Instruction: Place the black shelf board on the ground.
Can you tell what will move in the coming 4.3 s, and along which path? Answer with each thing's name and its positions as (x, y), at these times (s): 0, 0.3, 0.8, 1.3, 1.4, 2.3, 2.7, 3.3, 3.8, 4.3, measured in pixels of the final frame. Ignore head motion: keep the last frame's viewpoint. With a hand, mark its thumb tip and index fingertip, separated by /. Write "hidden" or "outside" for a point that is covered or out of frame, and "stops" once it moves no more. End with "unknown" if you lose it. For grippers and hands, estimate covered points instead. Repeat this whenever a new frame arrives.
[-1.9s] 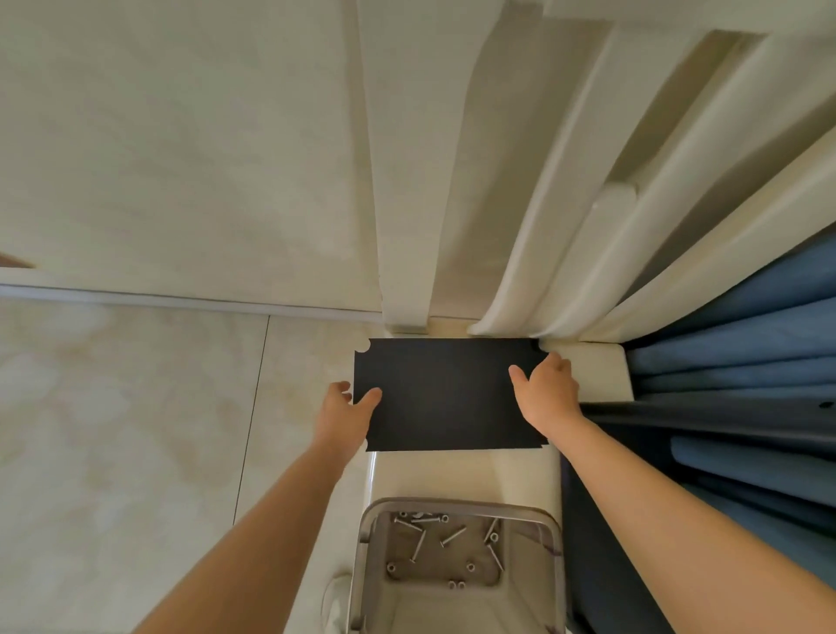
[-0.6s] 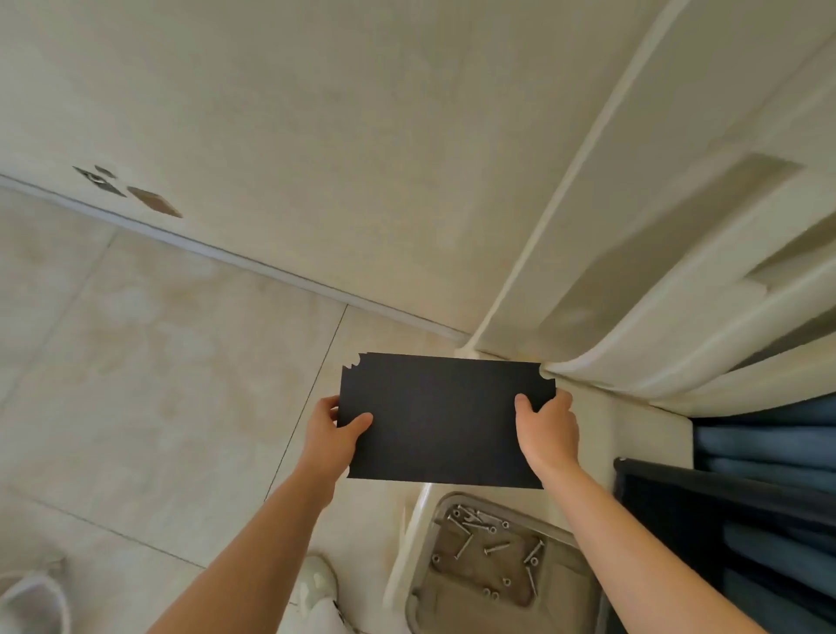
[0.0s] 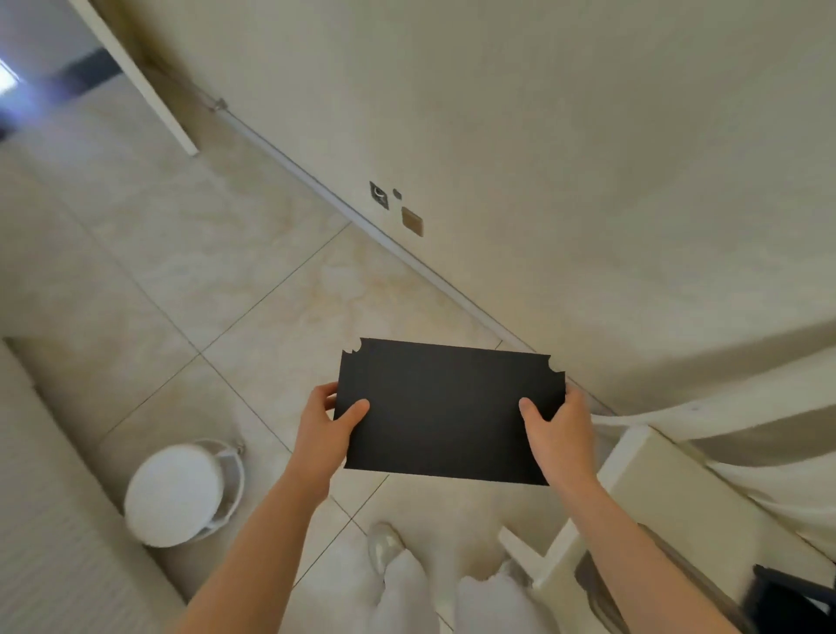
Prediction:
black notched shelf boards: (451, 410) (300, 410) (219, 312) (190, 184) (187, 170) (246, 191) (279, 237) (289, 247) stops
left hand: (360, 395)/(348, 381) (186, 421)/(171, 410) (111, 344)/(105, 349) (116, 220)/(108, 230) (117, 202)/(110, 211) (216, 210)/(211, 222) (258, 254)/(251, 261) (269, 263)/(263, 268) (267, 263)/(261, 269) (240, 234)/(235, 237)
right hand: (520, 398)/(549, 382) (379, 376)/(419, 350) (283, 263)/(316, 239) (231, 135)/(263, 115) (224, 122)/(259, 109) (259, 163)/(272, 160) (293, 217)/(299, 212) (302, 228)/(308, 222) (304, 230)/(312, 222) (293, 197)/(297, 198)

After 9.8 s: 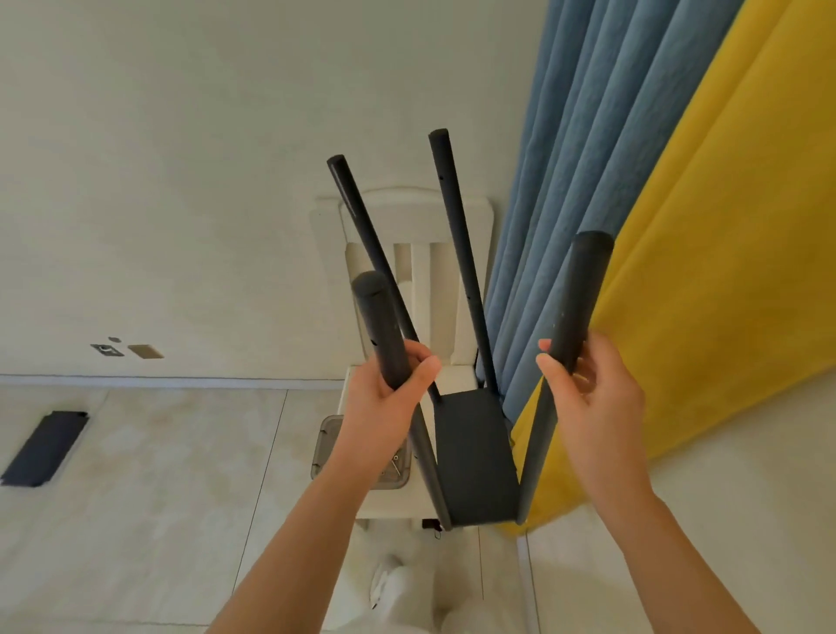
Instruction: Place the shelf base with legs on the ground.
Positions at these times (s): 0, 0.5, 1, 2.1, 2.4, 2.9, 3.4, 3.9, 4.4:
black shelf base with four legs: (475, 457) (411, 528) (251, 606) outside outside outside outside outside (34, 438)
left hand: (435, 357)/(432, 358) (248, 396)/(244, 403) outside outside outside outside outside outside outside
right hand: (539, 354)/(548, 336) (407, 371)/(411, 322) (25, 488)/(35, 444) outside outside outside outside outside outside

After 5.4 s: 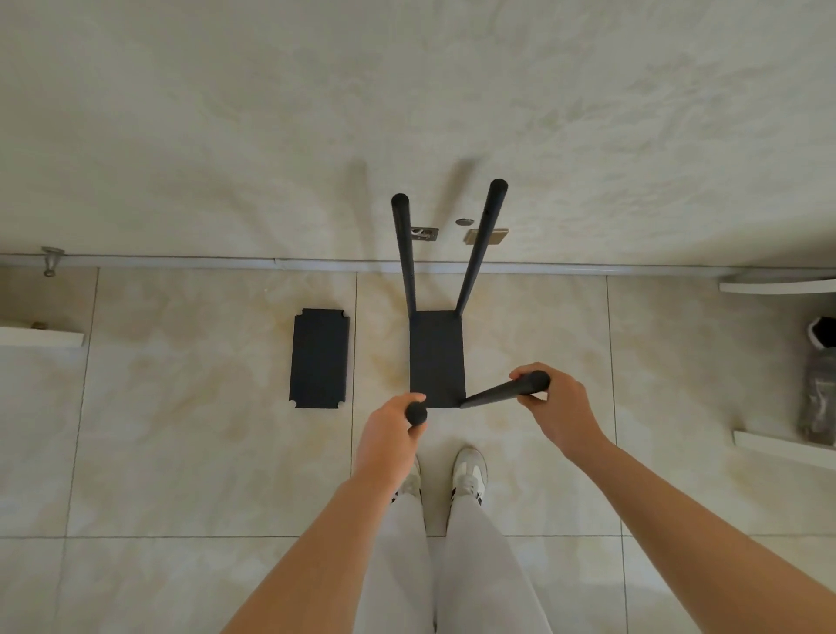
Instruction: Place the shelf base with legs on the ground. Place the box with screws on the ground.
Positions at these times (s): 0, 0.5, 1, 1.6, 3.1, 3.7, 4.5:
left hand: (424, 418)/(421, 396) (428, 478)/(423, 446) (427, 454)/(430, 433) (760, 596)/(752, 552) outside outside outside
right hand: (523, 400)/(513, 382) (527, 456)/(513, 432) (560, 473)/(547, 441) outside outside outside outside

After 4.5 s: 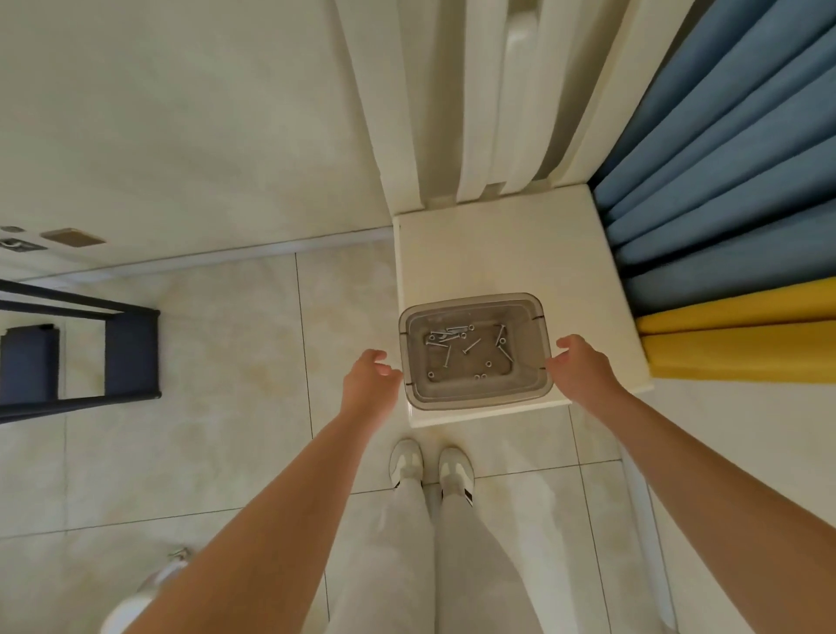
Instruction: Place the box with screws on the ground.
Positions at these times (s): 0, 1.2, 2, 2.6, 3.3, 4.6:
translucent plastic box of screws: (474, 350) (396, 377) outside outside outside outside
left hand: (390, 369)/(384, 352) (303, 415)/(283, 398) outside outside outside outside
right hand: (549, 357)/(560, 342) (481, 345)/(480, 321) outside/(20, 574) outside outside (58, 386)/(65, 366)

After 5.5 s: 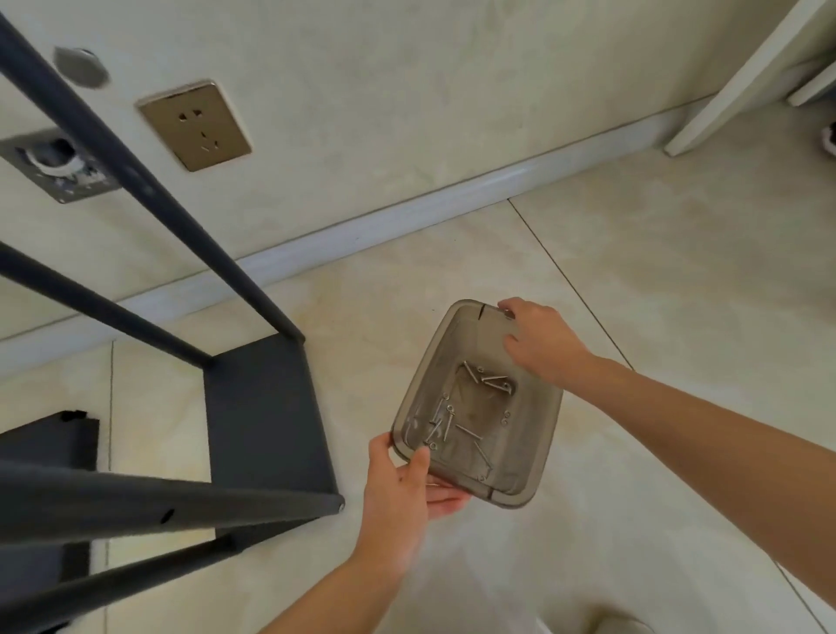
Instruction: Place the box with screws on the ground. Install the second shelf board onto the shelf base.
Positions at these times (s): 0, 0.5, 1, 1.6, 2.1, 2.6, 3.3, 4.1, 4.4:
black shelf base with four legs: (268, 431) (268, 431) (268, 431) (268, 431) (268, 431) (268, 431) (269, 439) (280, 462) (289, 494)
translucent plastic box of screws: (478, 403) (478, 416) (486, 400) (487, 355) (491, 368) stops
left hand: (422, 447)/(414, 431) (421, 467)/(423, 475) (422, 426)/(430, 425) (441, 405)/(441, 398) (349, 507)/(352, 486) outside outside unknown
right hand: (515, 336)/(502, 306) (542, 383)/(549, 328) (536, 406)/(559, 353) (537, 353)/(552, 310) (478, 352)/(483, 318) (145, 535)/(133, 440) outside outside unknown

